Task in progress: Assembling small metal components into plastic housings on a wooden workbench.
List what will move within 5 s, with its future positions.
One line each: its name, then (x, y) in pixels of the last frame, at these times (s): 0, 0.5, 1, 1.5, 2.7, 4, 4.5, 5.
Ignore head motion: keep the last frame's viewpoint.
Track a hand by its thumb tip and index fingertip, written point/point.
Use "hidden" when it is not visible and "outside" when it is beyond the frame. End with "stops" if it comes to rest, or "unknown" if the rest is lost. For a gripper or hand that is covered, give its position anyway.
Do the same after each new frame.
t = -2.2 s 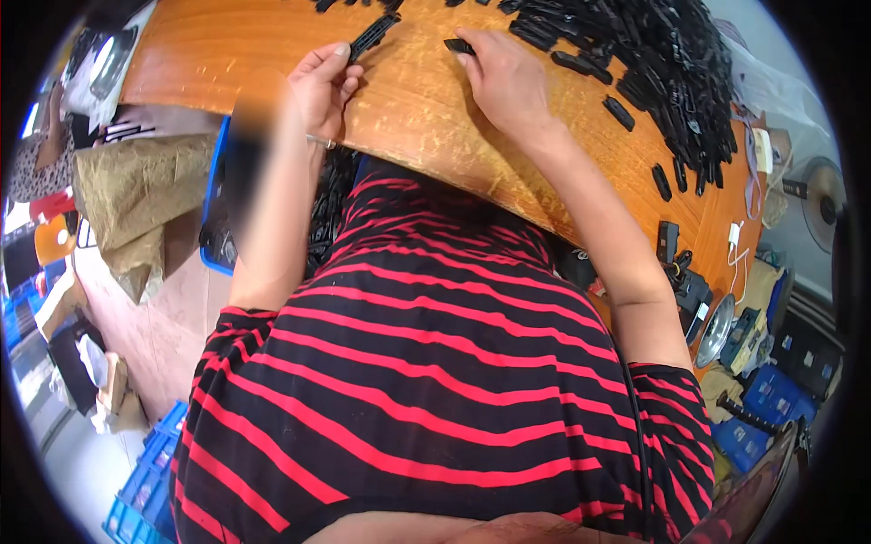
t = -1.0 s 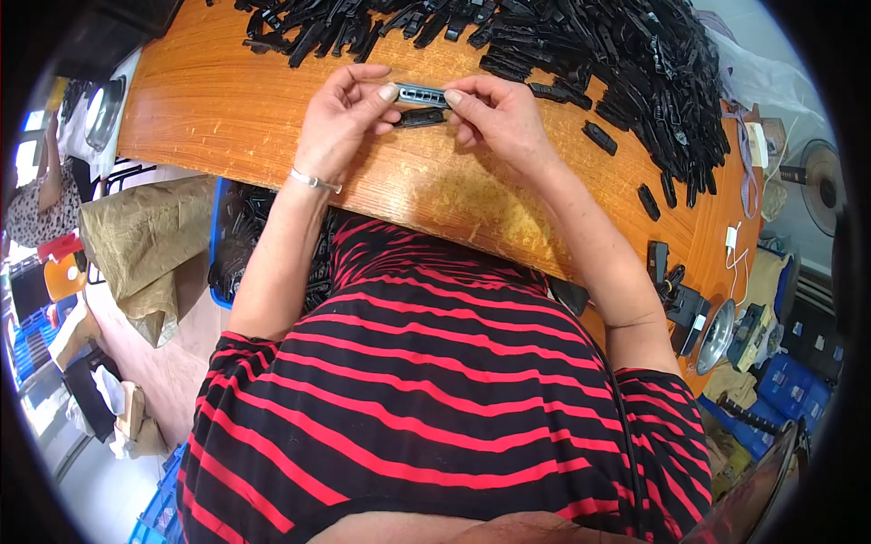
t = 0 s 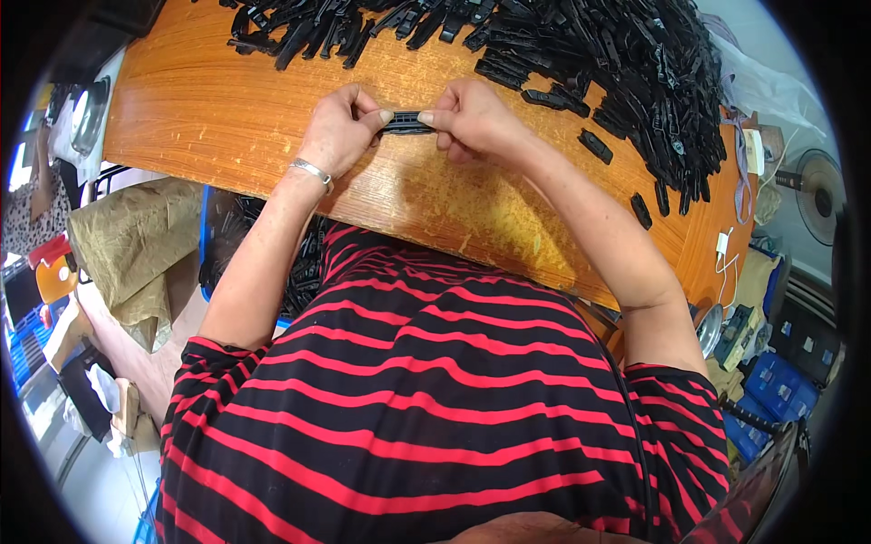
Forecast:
black slotted insert strip: (406, 118) (355, 149) hidden hidden hidden hidden hidden hidden
black plastic housing: (406, 129) (357, 156) hidden hidden hidden hidden hidden hidden
black slotted insert strip: hidden hidden hidden (342, 54) (392, 118) (388, 125) (386, 118) (264, 208)
black plastic housing: (542, 99) (542, 99) (533, 98) (430, 107) (392, 130) (389, 138) (385, 131) (264, 215)
left hand: (388, 114)/(374, 117) (328, 147)/(320, 152) (268, 115)/(261, 105) (343, 70)/(338, 49) (380, 106)/(375, 108) (375, 115)/(356, 119) (377, 108)/(359, 108) (249, 185)/(245, 188)
right hand: (422, 115)/(439, 122) (431, 131)/(443, 134) (542, 104)/(548, 95) (447, 112)/(450, 105) (409, 106)/(409, 109) (401, 125)/(410, 119) (399, 119)/(410, 111) (482, 88)/(494, 79)

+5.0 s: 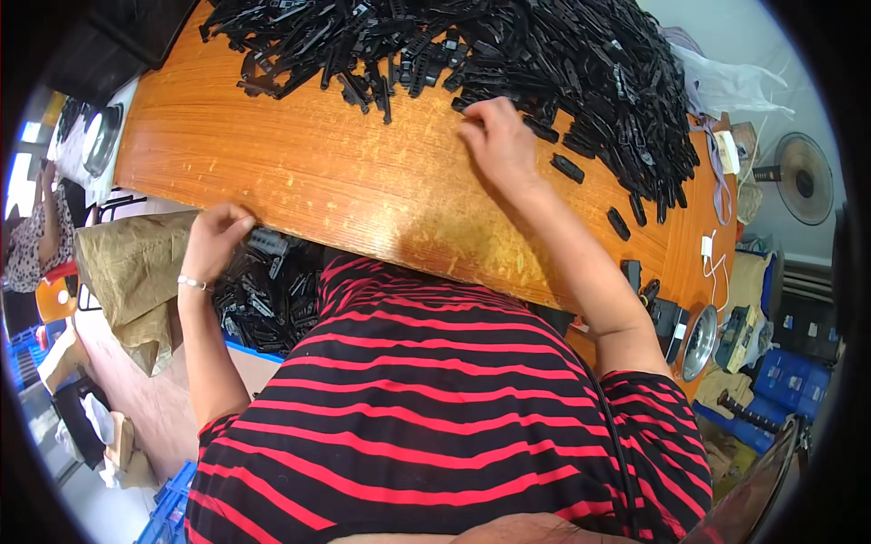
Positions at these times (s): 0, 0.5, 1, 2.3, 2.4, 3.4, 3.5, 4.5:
black slotted insert strip: hidden (355, 97) (347, 134) (401, 148) (401, 148) hidden hidden hidden
black plastic housing: (465, 106) (419, 144) (397, 149) (401, 155) (401, 155) hidden hidden hidden
black slotted insert strip: hidden hidden hidden hidden hidden (360, 90) (361, 92) (398, 152)
left hand: (253, 220)/(249, 223) (347, 100)/(352, 84) (349, 116)/(334, 92) (399, 137)/(378, 138) (399, 137)/(377, 139) (352, 94)/(355, 79) (353, 94)/(356, 80) (383, 142)/(376, 141)
right hand: (460, 127)/(470, 118) (430, 152)/(434, 146) (392, 150)/(396, 137) (411, 150)/(433, 149) (414, 149)/(437, 144) (427, 159)/(435, 153) (419, 163)/(427, 157) (413, 148)/(421, 153)

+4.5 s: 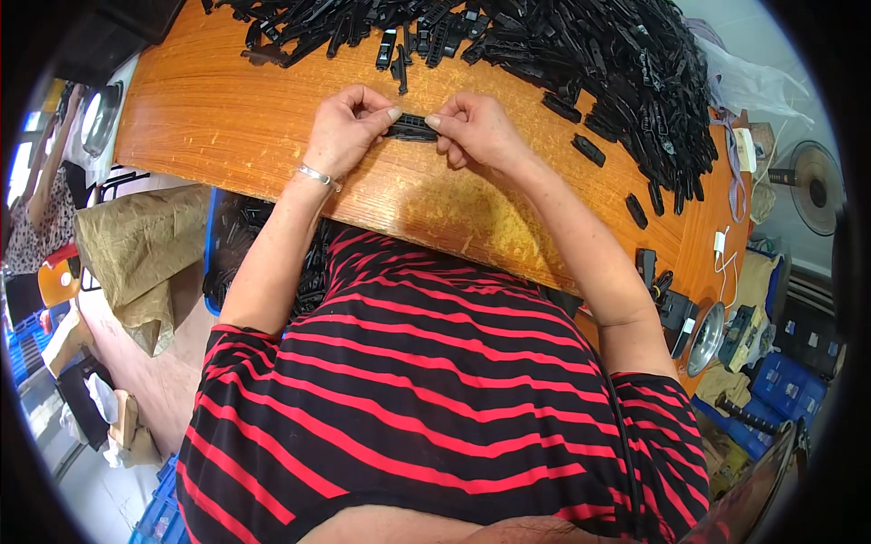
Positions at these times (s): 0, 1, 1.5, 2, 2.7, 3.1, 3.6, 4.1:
black slotted insert strip: (403, 71) (403, 71) (403, 71) (403, 71) (403, 76) (413, 71) (431, 106) (426, 110)
black plastic housing: hidden hidden hidden (503, 55) (422, 114) (424, 115) stops
left hand: (397, 112)/(389, 110) (394, 121)/(383, 123) (388, 128)/(375, 127) (282, 136)/(278, 133) (387, 86)/(395, 70) (440, 72)/(417, 51) (419, 91)/(413, 88) (414, 100)/(404, 98)
right hand: (429, 119)/(437, 125) (425, 130)/(442, 130) (418, 141)/(438, 132) (509, 64)/(513, 55) (425, 130)/(446, 114) (424, 100)/(441, 92) (445, 108)/(448, 117) (438, 113)/(450, 119)

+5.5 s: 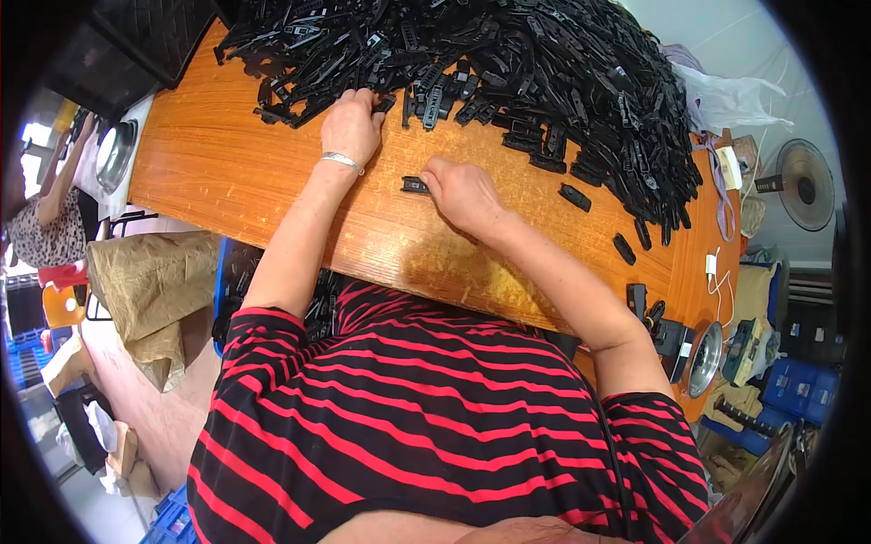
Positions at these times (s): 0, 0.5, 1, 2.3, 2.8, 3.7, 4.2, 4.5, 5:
black slotted insert strip: (382, 106) (409, 139) (427, 166) (299, 243) hidden hidden hidden hidden hidden
black plastic housing: (418, 185) (421, 183) (421, 183) (301, 249) hidden hidden hidden hidden hidden
black slotted insert strip: (406, 109) (406, 109) (406, 109) (406, 109) (406, 109) (407, 131) (422, 165) stops
black plastic housing: hidden hidden hidden hidden (479, 144) (425, 176) stops
left hand: (379, 113)/(371, 101) (396, 142)/(398, 129) (411, 157)/(406, 149) (278, 237)/(272, 240) (382, 119)/(367, 114) (428, 124)/(410, 111) (415, 150)/(408, 149) (417, 158)/(408, 157) (415, 162)/(403, 158)
right hand: (422, 176)/(432, 175) (424, 146)/(424, 136) (438, 165)/(445, 170) (486, 160)/(500, 157) (486, 155)/(494, 140) (430, 148)/(435, 147) (436, 163)/(442, 171) (439, 167)/(447, 173) (437, 170)/(453, 175)

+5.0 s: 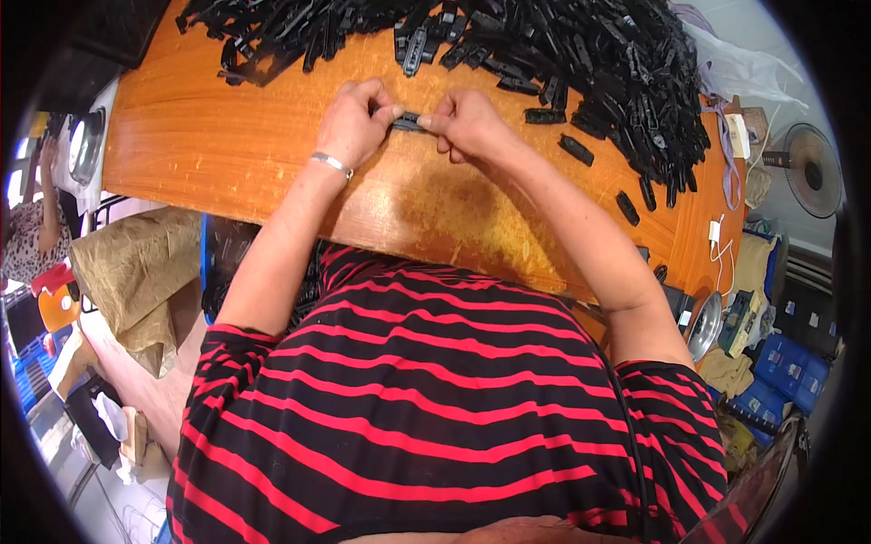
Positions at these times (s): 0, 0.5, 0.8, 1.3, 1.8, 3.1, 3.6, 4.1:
black slotted insert strip: (407, 118) (401, 135) (395, 135) (285, 192) hidden hidden hidden hidden
black plastic housing: (407, 126) (400, 142) (401, 142) (293, 198) hidden hidden hidden hidden
black slotted insert strip: (414, 52) (414, 52) (414, 52) (414, 52) (414, 52) (413, 121) (412, 126) (404, 129)
black plastic housing: hidden hidden hidden hidden (491, 80) (410, 133) stops
left hand: (397, 110)/(384, 107) (382, 132)/(377, 120) (391, 151)/(386, 140) (282, 209)/(280, 194) (368, 82)/(355, 67) (399, 106)/(393, 104) (401, 114)/(387, 114) (388, 124)/(371, 125)
right hand: (421, 118)/(439, 123) (416, 132)/(427, 131) (417, 137)/(424, 126) (440, 138)/(443, 126) (504, 95)/(510, 85) (429, 119)/(436, 125) (424, 128)/(437, 134) (419, 133)/(436, 136)

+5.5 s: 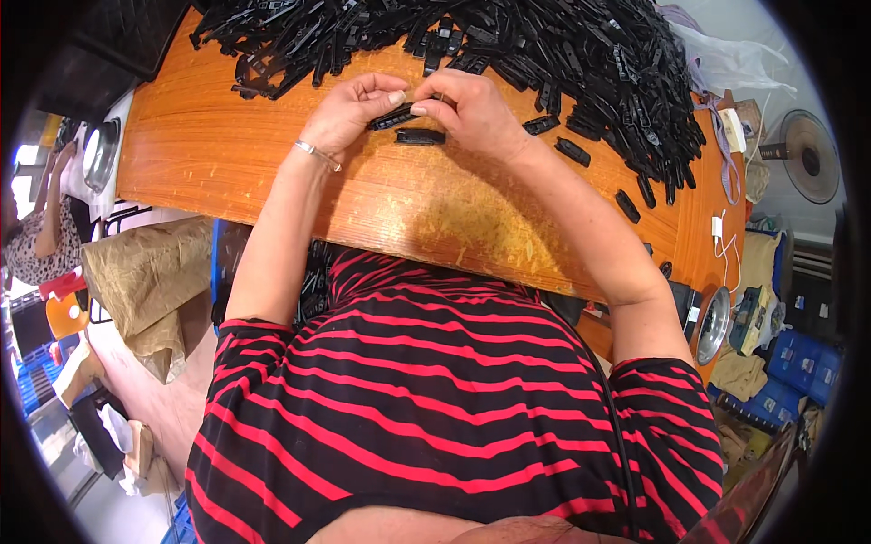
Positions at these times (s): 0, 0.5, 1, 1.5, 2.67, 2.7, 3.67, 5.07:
black slotted insert strip: (393, 117) (419, 127) (422, 131) (420, 128) hidden hidden hidden hidden
black slotted insert strip: hidden hidden hidden hidden hidden hidden (408, 50) (394, 93)
black plastic housing: hidden hidden hidden hidden hidden hidden (426, 51) (407, 127)
left hand: (404, 92)/(406, 88) (409, 120)/(402, 120) (412, 125)/(398, 126) (410, 124)/(396, 115) (261, 252)/(261, 228) (252, 262)/(252, 239) (401, 58)/(389, 57) (398, 99)/(400, 99)
right hand: (416, 104)/(419, 91) (426, 120)/(441, 128) (430, 127)/(447, 131) (430, 127)/(446, 129) (425, 136)/(425, 113) (431, 124)/(432, 105) (412, 85)/(421, 66) (424, 94)/(423, 97)

